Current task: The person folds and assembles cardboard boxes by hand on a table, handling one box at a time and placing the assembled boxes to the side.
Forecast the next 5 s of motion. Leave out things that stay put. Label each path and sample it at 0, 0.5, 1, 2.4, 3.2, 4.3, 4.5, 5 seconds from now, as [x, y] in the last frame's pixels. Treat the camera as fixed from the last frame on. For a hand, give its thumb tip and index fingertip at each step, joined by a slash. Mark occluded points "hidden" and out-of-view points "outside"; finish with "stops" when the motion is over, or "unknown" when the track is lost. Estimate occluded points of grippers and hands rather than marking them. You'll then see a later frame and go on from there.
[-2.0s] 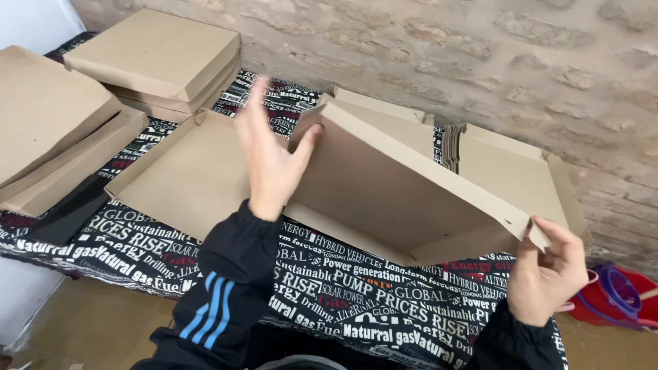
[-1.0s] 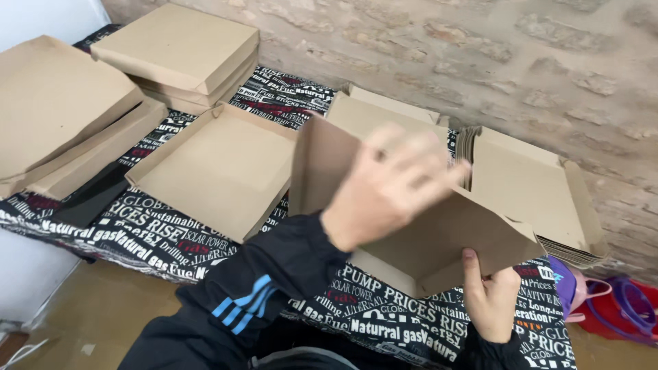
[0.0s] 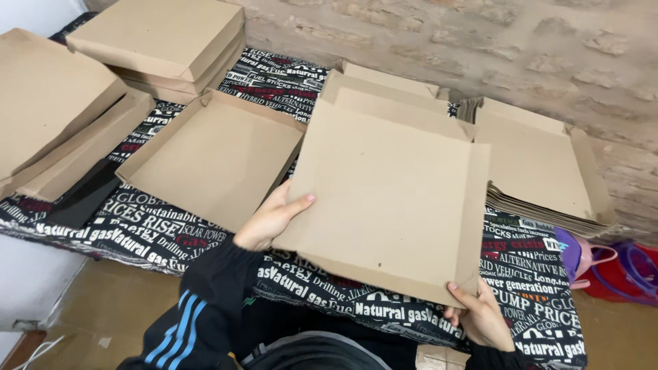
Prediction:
brown cardboard box half: [389, 187] [398, 133] [400, 103] [396, 107] [398, 98] stops
brown cardboard box half: [214, 159] [214, 159] [214, 159] [214, 159] [246, 133] [317, 159] [318, 173] [312, 166]
left hand: [313, 195]/[316, 178] [311, 185]/[307, 144] [333, 109]/[325, 80] [320, 129]/[327, 124] [303, 187]/[303, 182] [405, 161]/[409, 155] [418, 158]/[418, 159] [418, 165]/[419, 161]
right hand: [450, 285]/[448, 273] [471, 231]/[470, 220] [464, 152]/[473, 138] [448, 164]/[442, 157] [378, 174]/[376, 151] [415, 172]/[434, 178] [423, 172]/[441, 182] [415, 175]/[431, 182]

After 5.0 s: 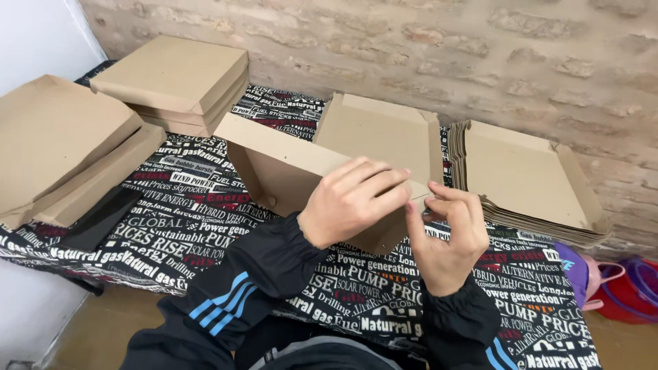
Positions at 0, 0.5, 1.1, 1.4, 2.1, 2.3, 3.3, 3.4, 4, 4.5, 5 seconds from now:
brown cardboard box half: [308, 187] [326, 171] [396, 154] [387, 168] [382, 127] [392, 134] [333, 168] [333, 165] [363, 158] [332, 159] [337, 153]
left hand: [412, 187]/[413, 184] [397, 157]/[407, 155] [334, 80]/[357, 59] [293, 109]/[301, 109] [321, 146]/[307, 149] [345, 194]/[332, 197] [412, 163]/[420, 153] [409, 160]/[419, 148] [270, 99]/[280, 85] [246, 109]/[255, 113] [264, 121]/[265, 135]
right hand: [411, 198]/[427, 204] [447, 181]/[455, 165] [471, 185]/[497, 175] [485, 181]/[506, 171] [473, 188]/[488, 179] [511, 187]/[525, 182] [440, 181]/[455, 173] [454, 183]/[461, 171] [457, 196]/[484, 171] [434, 164]/[450, 150] [446, 155]/[452, 145]

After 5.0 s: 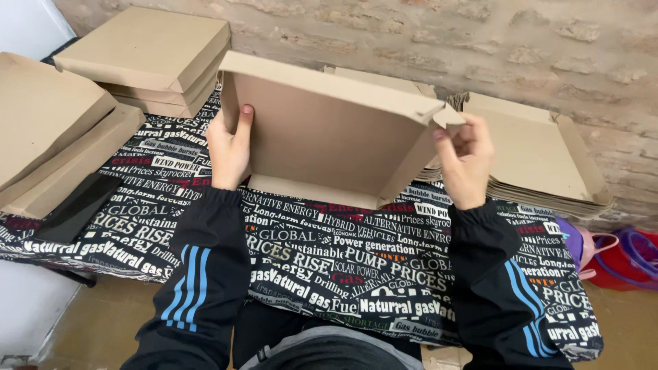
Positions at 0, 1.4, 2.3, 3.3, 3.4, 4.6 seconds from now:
brown cardboard box half: [327, 134] [333, 122] [349, 128] [345, 121] [339, 121] [374, 106]
left hand: [246, 101]/[249, 117] [266, 122]/[272, 122] [268, 118]/[287, 127] [288, 140]/[289, 126] [291, 141]/[288, 124] [318, 122]/[318, 113]
right hand: [442, 132]/[448, 121] [423, 169]/[415, 173] [420, 169]/[410, 157] [392, 182]/[375, 195] [394, 179]/[377, 191] [399, 145]/[394, 159]

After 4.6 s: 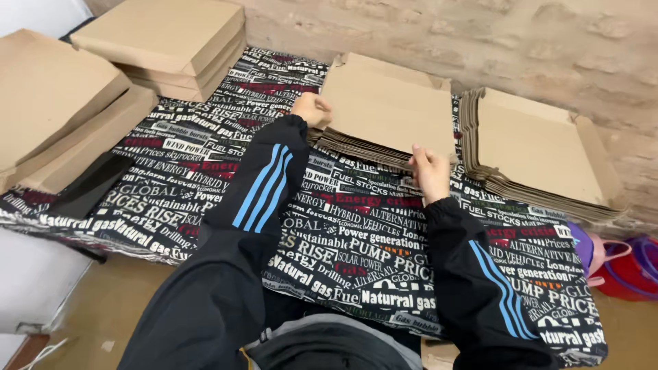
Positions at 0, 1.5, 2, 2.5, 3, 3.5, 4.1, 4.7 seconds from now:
brown cardboard box half: [389, 106] [371, 114] stops
brown cardboard box lid: [159, 29] [139, 19] [138, 17] [189, 3] [348, 235] [360, 238] [347, 237] [401, 253]
left hand: [329, 119]/[330, 109] [182, 43]/[172, 41] [176, 44]/[164, 44] [181, 78]/[170, 68] [255, 287]/[271, 231] [279, 253]/[275, 224] [252, 253]/[259, 214] [274, 303]/[282, 291]

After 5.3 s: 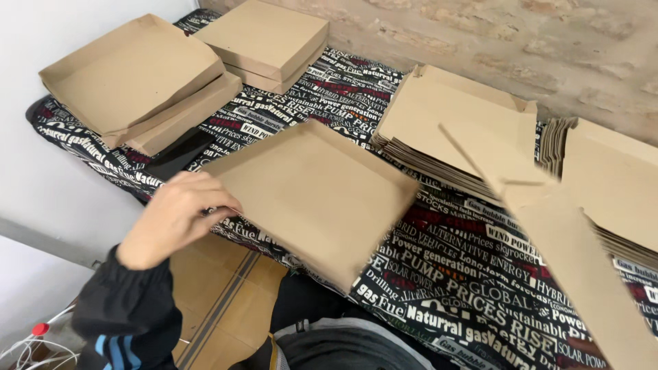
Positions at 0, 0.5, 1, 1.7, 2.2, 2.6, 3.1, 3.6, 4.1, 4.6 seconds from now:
brown cardboard box lid: [571, 257] [520, 199] [430, 176] [437, 165] [437, 164] [439, 164] [480, 171] [452, 180] [443, 188] [439, 186]
brown cardboard box half: [308, 195] [277, 148] [303, 150] stops
left hand: [235, 213]/[239, 214] [213, 138]/[234, 126] [554, 203]/[554, 207] [542, 190]/[540, 201] [550, 184]/[538, 199] [554, 172]/[555, 184] [417, 55]/[406, 46] [365, 81]/[356, 76] [359, 105]/[346, 97] [355, 104]/[354, 107]
right hand: [586, 322]/[577, 315] [634, 255]/[632, 264] [538, 225]/[561, 196] [558, 237]/[587, 234] [577, 230]/[597, 221] [590, 259]/[611, 224] [621, 246]/outside outside [579, 234]/[613, 242] [589, 246]/[611, 243]

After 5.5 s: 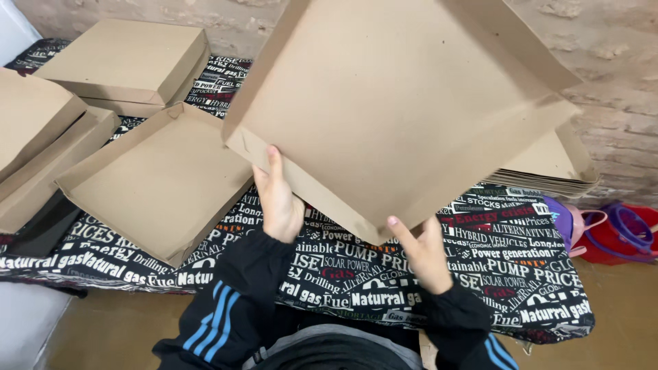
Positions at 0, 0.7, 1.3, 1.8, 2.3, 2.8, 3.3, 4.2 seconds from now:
brown cardboard box lid: [391, 98] [399, 136] [358, 169] [353, 158] [380, 151] [348, 163] [324, 228] [372, 147]
left hand: [268, 144]/[261, 136] [364, 264]/[368, 266] [433, 171]/[415, 159] [414, 155]/[417, 143] [367, 80]/[386, 80] [306, 22]/[280, 46] [279, 109]/[277, 124] [298, 179]/[303, 170]
right hand: [396, 220]/[406, 198] [529, 158]/[530, 153] [478, 180]/[488, 167] [480, 194]/[491, 185] [462, 195]/[467, 187] [448, 210]/[445, 193] [405, 253]/[397, 239] [429, 227]/[426, 224]

